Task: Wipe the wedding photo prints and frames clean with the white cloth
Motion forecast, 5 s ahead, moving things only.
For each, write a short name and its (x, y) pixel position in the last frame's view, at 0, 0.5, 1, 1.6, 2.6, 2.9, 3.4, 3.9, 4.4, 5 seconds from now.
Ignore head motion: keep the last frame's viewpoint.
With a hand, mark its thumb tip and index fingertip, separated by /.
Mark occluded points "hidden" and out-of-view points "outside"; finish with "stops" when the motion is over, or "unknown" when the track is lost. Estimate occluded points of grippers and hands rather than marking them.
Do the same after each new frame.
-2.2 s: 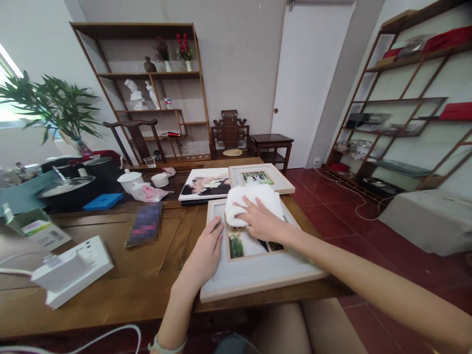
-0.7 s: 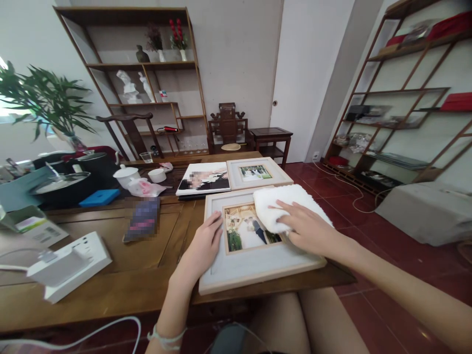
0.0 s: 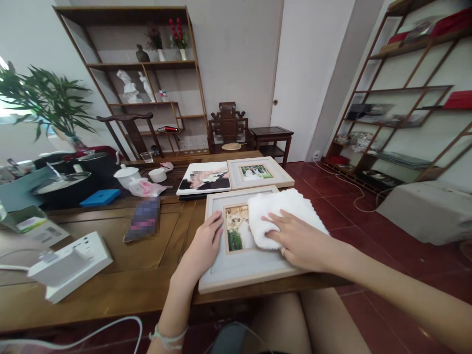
white cloth: (284, 218) (276, 201) (271, 220) (258, 208) (247, 194) (249, 196) (289, 225) (271, 201) (274, 208) (270, 203)
right hand: (284, 247)/(265, 238) (269, 219)/(254, 210) (277, 249)/(250, 243) (251, 229)/(233, 214) (247, 216)/(228, 204) (255, 215)/(233, 212) (304, 250)/(276, 248) (285, 224)/(260, 219) (289, 229)/(263, 228) (270, 225)/(250, 216)

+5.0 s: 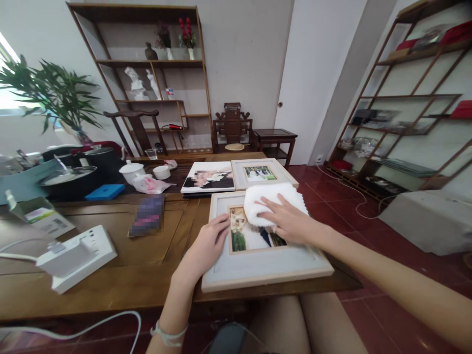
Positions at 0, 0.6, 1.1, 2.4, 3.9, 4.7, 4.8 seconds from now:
white cloth: (275, 205) (288, 260) (275, 201) (270, 209) (289, 234) (269, 239) (299, 240)
left hand: (229, 228)/(236, 222) (227, 229)/(235, 220) (228, 229)/(233, 220) (226, 229)/(228, 215) stops
right hand: (274, 226)/(254, 217) (301, 304)/(263, 293) (272, 222)/(252, 210) (268, 232)/(248, 224) (293, 247)/(275, 254) (270, 279)/(249, 273) (292, 277)/(268, 269)

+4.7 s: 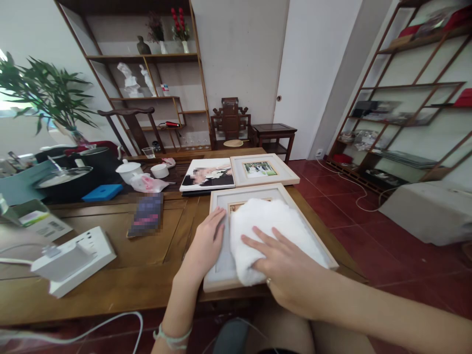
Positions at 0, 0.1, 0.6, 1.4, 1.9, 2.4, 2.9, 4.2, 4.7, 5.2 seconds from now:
white cloth: (271, 236) (302, 236) (290, 194) (305, 188) (236, 193) (288, 185) (289, 248) (291, 197) (287, 230) (281, 219)
right hand: (274, 277)/(251, 271) (296, 274)/(271, 266) (283, 212)/(269, 204) (303, 199)/(300, 179) (242, 207)/(224, 204) (296, 196)/(273, 196) (310, 272)/(276, 274) (311, 214)/(282, 212) (301, 261)/(267, 255) (287, 246)/(257, 234)

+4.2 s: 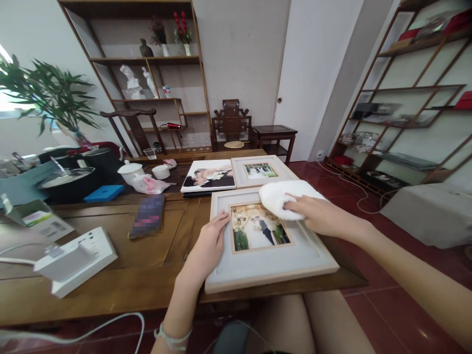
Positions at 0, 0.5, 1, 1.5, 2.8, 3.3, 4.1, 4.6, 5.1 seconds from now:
white cloth: (291, 200) (288, 232) (282, 221) (282, 200) (287, 224) (288, 192) (287, 206) (292, 217) (286, 204)
right hand: (311, 216)/(282, 214) (302, 263)/(267, 257) (287, 248)/(258, 236) (289, 218)/(268, 218) (306, 257)/(274, 253) (293, 211)/(271, 203) (299, 230)/(272, 224) (298, 234)/(274, 232) (286, 228)/(262, 216)

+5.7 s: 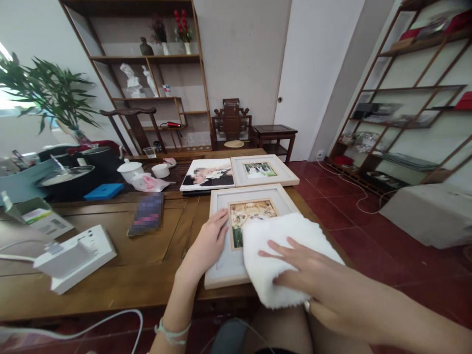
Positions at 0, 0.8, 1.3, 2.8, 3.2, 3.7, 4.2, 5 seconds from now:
white cloth: (289, 256) (271, 229) (260, 248) (257, 179) (255, 191) (276, 175) (280, 207) (280, 186)
right hand: (314, 292)/(267, 284) (288, 255)/(253, 252) (259, 286)/(232, 275) (252, 197)/(234, 188) (258, 206)/(237, 205) (292, 194)/(272, 190) (293, 229)/(269, 228) (284, 201)/(263, 196)

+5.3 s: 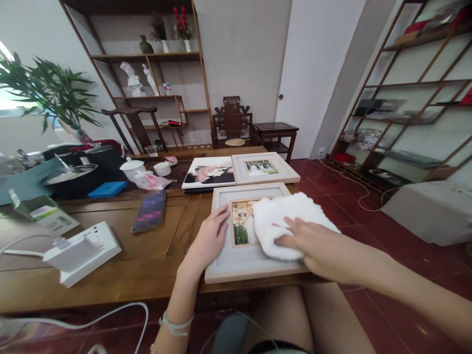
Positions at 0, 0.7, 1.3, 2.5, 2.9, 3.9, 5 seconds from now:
white cloth: (291, 224) (275, 187) (281, 238) (273, 201) (270, 208) (260, 205) (288, 232)
right hand: (311, 250)/(273, 244) (278, 207)/(257, 199) (308, 274)/(264, 258) (277, 224)/(250, 212) (279, 231)/(249, 227) (263, 227)/(237, 222) (293, 265)/(266, 261)

